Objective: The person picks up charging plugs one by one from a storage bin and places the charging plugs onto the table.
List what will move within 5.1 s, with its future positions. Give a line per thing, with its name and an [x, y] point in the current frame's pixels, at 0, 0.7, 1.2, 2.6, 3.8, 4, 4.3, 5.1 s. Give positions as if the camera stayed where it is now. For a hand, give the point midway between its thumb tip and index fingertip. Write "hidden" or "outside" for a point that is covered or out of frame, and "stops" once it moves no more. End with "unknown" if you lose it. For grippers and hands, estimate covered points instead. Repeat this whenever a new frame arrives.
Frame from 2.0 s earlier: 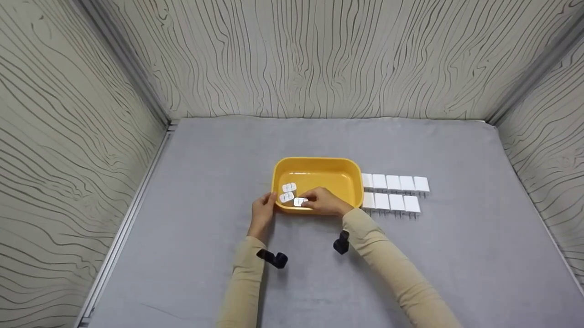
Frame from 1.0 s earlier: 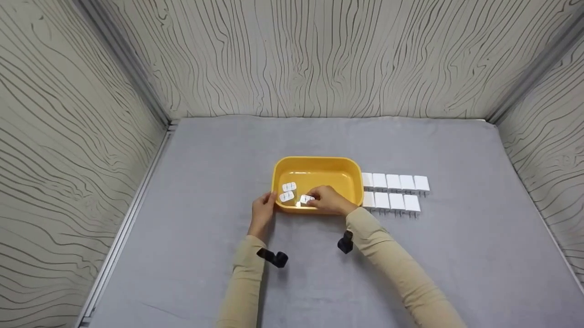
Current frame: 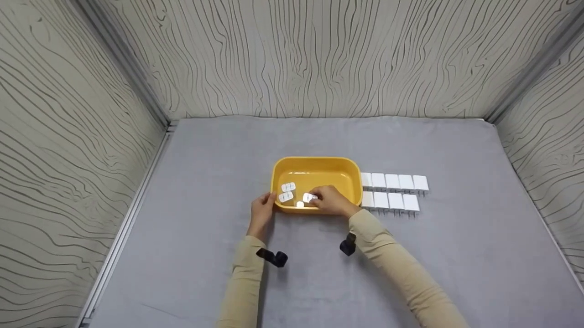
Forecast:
white charging plug: [309, 198] [313, 198] [317, 200] [334, 203] [359, 218] [363, 220] [367, 221] [370, 222]
right hand: [316, 207] [319, 206] [323, 208] [343, 212] [367, 226] [370, 228] [375, 230] [378, 231]

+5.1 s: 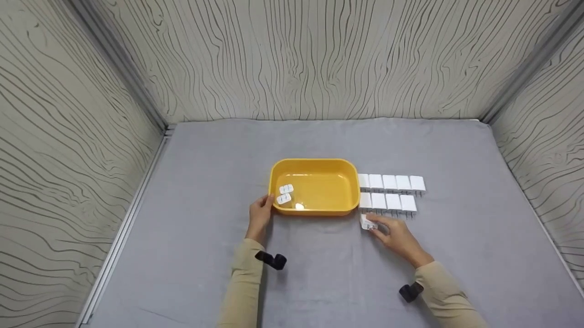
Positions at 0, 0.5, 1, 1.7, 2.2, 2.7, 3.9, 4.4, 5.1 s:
right hand: [376, 232] [375, 231] [376, 234] [376, 239] [373, 239] [364, 239] [328, 234] [316, 222] [303, 203]

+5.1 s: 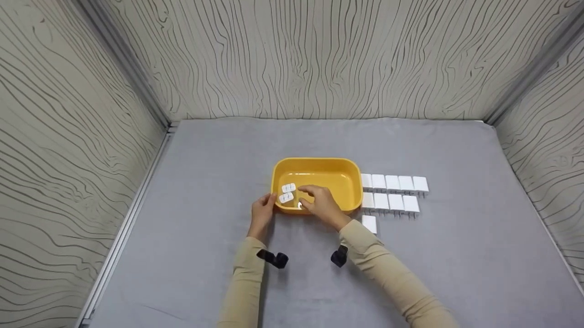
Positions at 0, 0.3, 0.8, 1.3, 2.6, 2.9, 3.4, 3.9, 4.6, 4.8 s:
white charging plug: [288, 188] [288, 188] [288, 188] [289, 188] [300, 188] [301, 190] [303, 189] [304, 191] [306, 196] [307, 198]

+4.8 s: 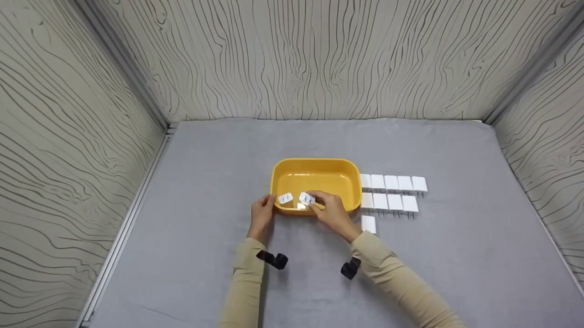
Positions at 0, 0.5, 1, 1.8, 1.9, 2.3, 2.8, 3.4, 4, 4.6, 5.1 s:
white charging plug: [307, 199] [315, 201] [322, 204] [331, 208] [333, 210] [339, 214] [349, 221] [365, 222] [377, 220] stops
right hand: [315, 207] [325, 210] [331, 213] [341, 219] [343, 221] [350, 226] [358, 231] [375, 234] [389, 232] [394, 233] [394, 237]

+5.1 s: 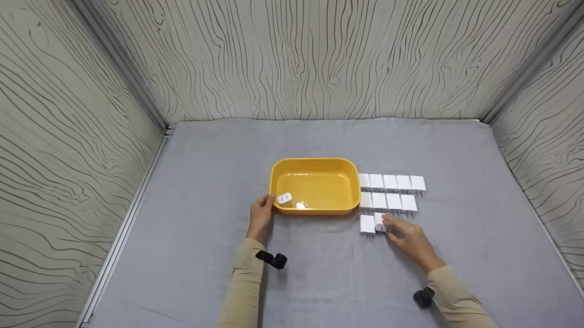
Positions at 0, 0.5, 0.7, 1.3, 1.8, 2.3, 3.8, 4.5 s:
right hand: [393, 236] [392, 239] [392, 238] [387, 232] [373, 230] [355, 229] [305, 206] [297, 205]

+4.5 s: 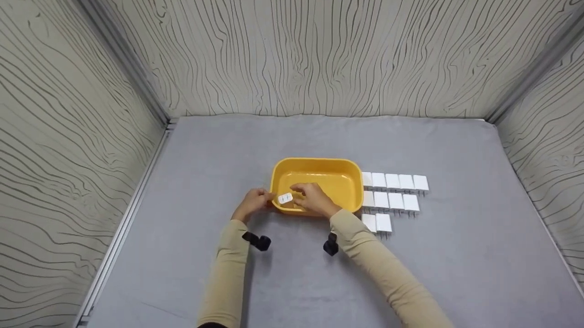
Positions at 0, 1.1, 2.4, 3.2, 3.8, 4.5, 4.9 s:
white charging plug: [285, 198] [286, 199] [303, 198] [321, 200] [345, 200] [376, 205] [380, 207]
right hand: [298, 202] [294, 206] [312, 206] [330, 210] [355, 213] [386, 219] [389, 222]

